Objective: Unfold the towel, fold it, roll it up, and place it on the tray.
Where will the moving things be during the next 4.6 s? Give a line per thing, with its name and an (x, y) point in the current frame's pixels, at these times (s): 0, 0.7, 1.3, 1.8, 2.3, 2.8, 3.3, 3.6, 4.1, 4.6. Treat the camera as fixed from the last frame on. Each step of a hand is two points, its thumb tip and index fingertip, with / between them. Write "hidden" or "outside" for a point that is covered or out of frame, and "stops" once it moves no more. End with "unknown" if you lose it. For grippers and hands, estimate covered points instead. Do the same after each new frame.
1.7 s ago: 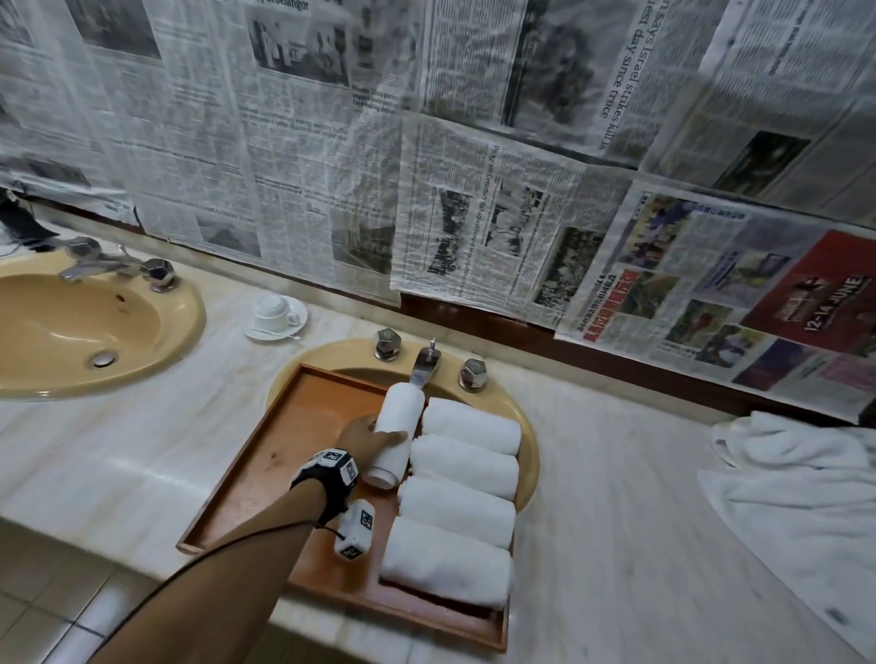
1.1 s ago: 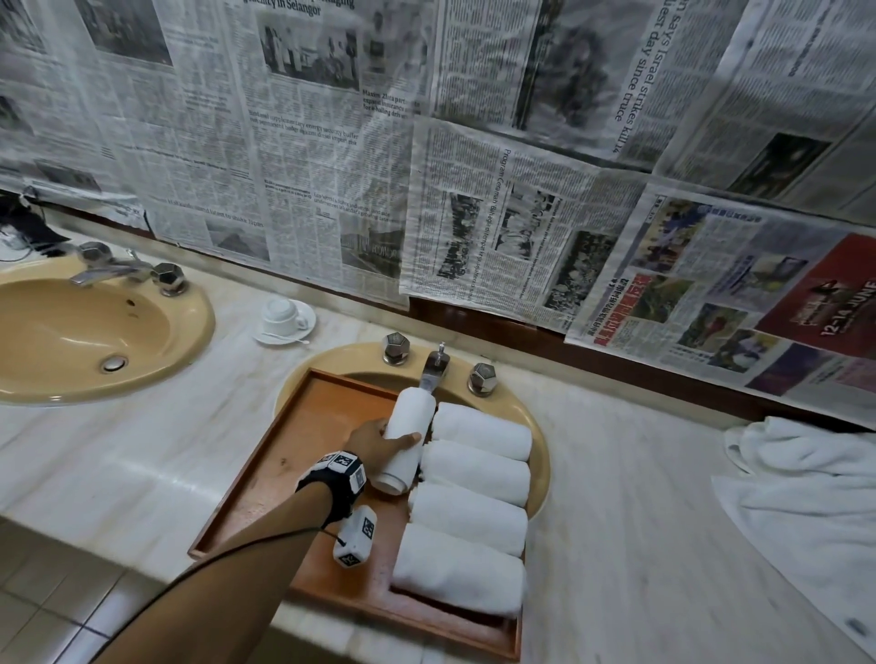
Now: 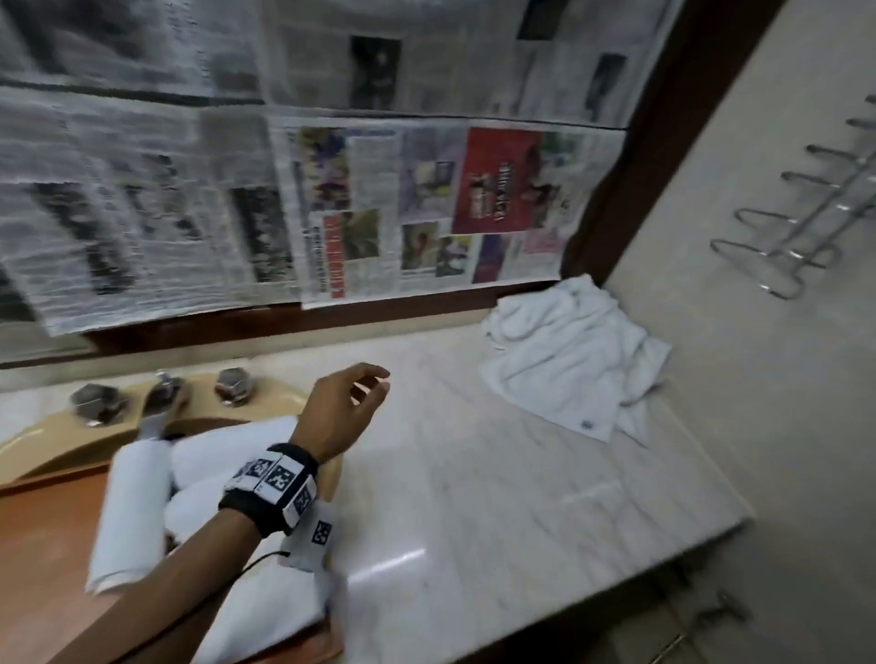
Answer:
white hand towel with label: (568, 367) hidden hidden hidden (628, 239) (698, 260) (736, 297) (785, 297) (812, 303) (764, 305)

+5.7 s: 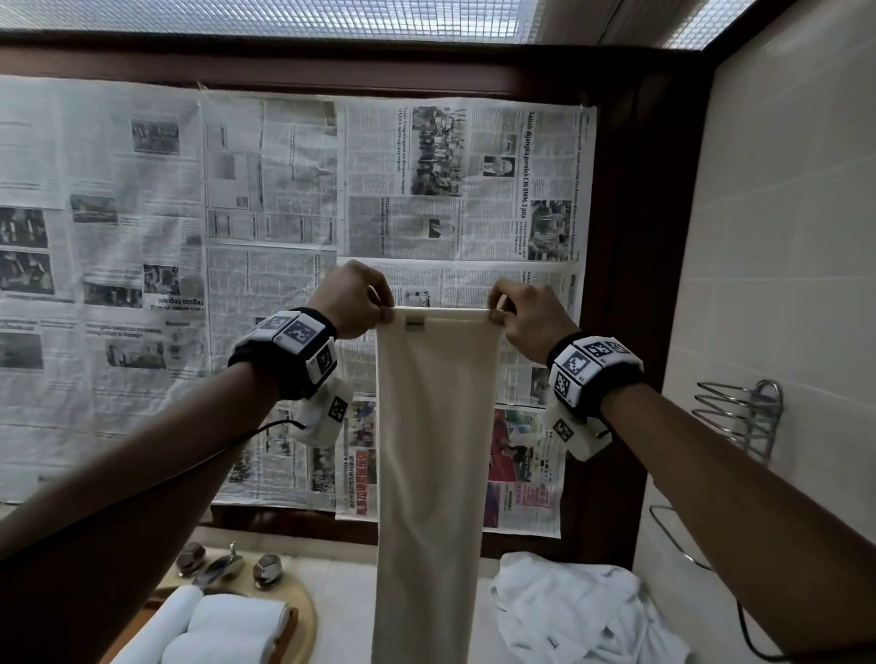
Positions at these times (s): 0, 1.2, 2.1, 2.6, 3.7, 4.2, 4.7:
white hand towel with label: (431, 500) outside outside outside outside outside outside
left hand: (389, 319)/(388, 310) (393, 492)/(393, 494) (390, 548)/(390, 547) (390, 561)/(393, 557) (408, 624)/(411, 586) (412, 615)/(418, 591) (410, 640)/(411, 613)
right hand: (494, 315)/(490, 309) (503, 493)/(501, 501) (460, 552)/(457, 554) (457, 565)/(450, 564) (439, 631)/(441, 593) (431, 632)/(431, 604) (427, 641)/(435, 624)

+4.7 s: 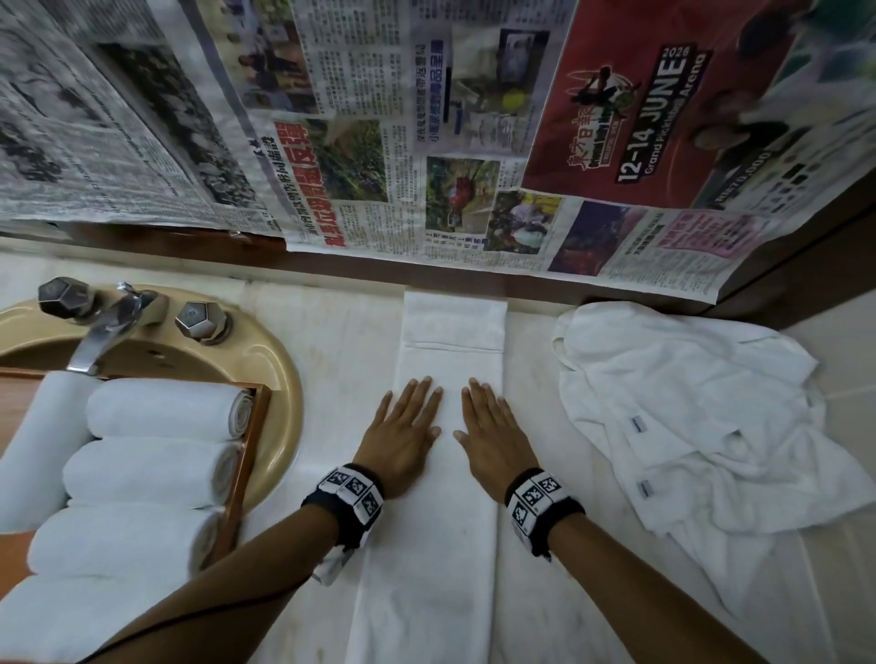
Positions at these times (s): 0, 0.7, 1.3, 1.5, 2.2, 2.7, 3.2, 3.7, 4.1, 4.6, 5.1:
white hand towel with label: (441, 472) (435, 486) (437, 501) (437, 505) (440, 533) (437, 551) (434, 579) (432, 581) (432, 585) (433, 579) (434, 572)
left hand: (436, 426)/(435, 387) (422, 482)/(427, 438) (405, 525)/(406, 475) (424, 575)/(427, 523) outside/(417, 614) outside outside outside outside outside outside
right hand: (461, 429)/(470, 393) (441, 494)/(456, 445) (467, 542)/(484, 501) (442, 594)/(456, 537) outside/(457, 633) outside outside outside outside outside outside

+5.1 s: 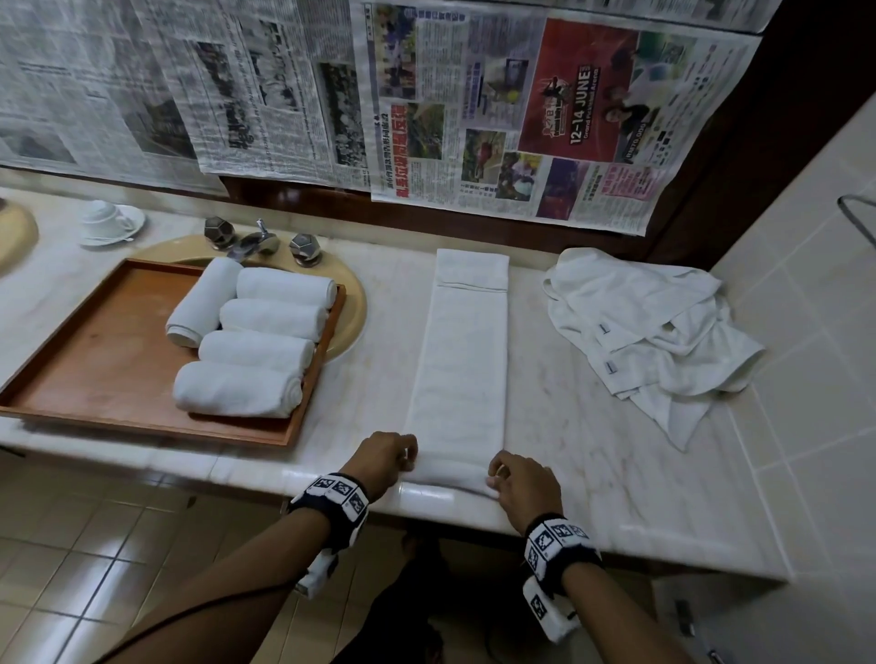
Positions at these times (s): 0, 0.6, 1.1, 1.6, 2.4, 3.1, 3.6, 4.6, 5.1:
white hand towel with label: (461, 372) (461, 367) (464, 364) (464, 361) (463, 360) (461, 361) (462, 353) (456, 342) (456, 340)
left hand: (391, 462)/(409, 462) (408, 459)/(411, 458) (398, 451)/(409, 449) (416, 453)/(415, 443) (416, 434)/(421, 434) (417, 425)/(419, 412) (420, 404)/(424, 397) (419, 378)/(424, 371) (419, 408)/(422, 380)
right hand: (496, 482)/(495, 479) (496, 478)/(491, 472) (509, 480)/(499, 470) (495, 481)/(494, 465) (504, 443)/(499, 442) (496, 431)/(493, 425) (510, 431)/(499, 416) (497, 394)/(500, 384) (485, 418)/(488, 387)

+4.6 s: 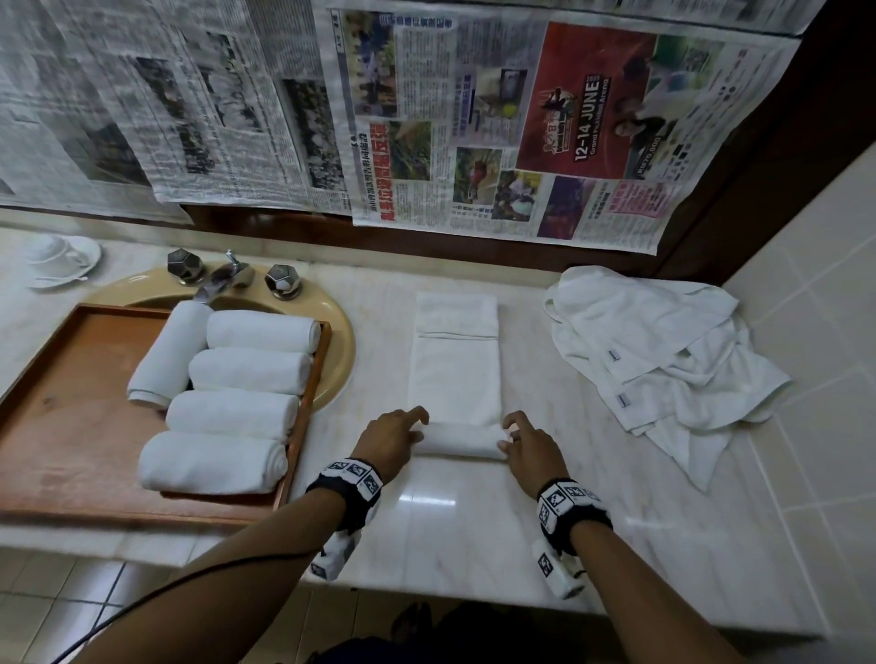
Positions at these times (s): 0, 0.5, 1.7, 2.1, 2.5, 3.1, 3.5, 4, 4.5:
white hand towel with label: (456, 387) (456, 383) (454, 377) (449, 376) (452, 374) (453, 363) (459, 379) (461, 395) (458, 386)
left hand: (417, 433)/(423, 423) (419, 465)/(421, 430) (434, 428)/(426, 396) (419, 430)/(415, 395) (418, 399)/(421, 382) (431, 390)/(448, 369) (439, 417)/(456, 389) (436, 437)/(454, 410) (439, 433)/(456, 406)
right hand: (504, 443)/(507, 431) (492, 470)/(494, 435) (496, 434)/(496, 407) (492, 407)/(492, 392) (491, 383)/(503, 382) (482, 396)/(478, 372) (500, 382)/(484, 373) (485, 332)/(483, 331) (497, 320)/(502, 313)

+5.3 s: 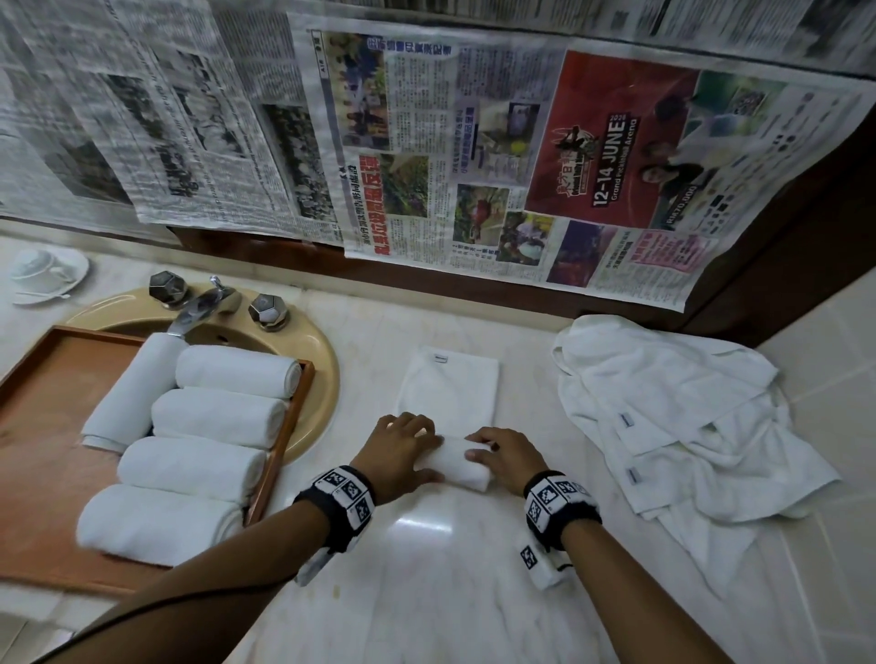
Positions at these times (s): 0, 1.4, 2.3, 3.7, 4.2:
white hand towel with label: (449, 427) (453, 417) (447, 428) (455, 416) (415, 390)
left hand: (441, 475)/(437, 445) (440, 415)/(436, 405) (431, 448)/(439, 404) (473, 416)/(456, 368) (431, 388)/(406, 337)
right hand: (466, 454)/(466, 443) (473, 463)/(470, 418) (464, 463)/(462, 426) (461, 436)/(485, 387) (463, 439)/(462, 421)

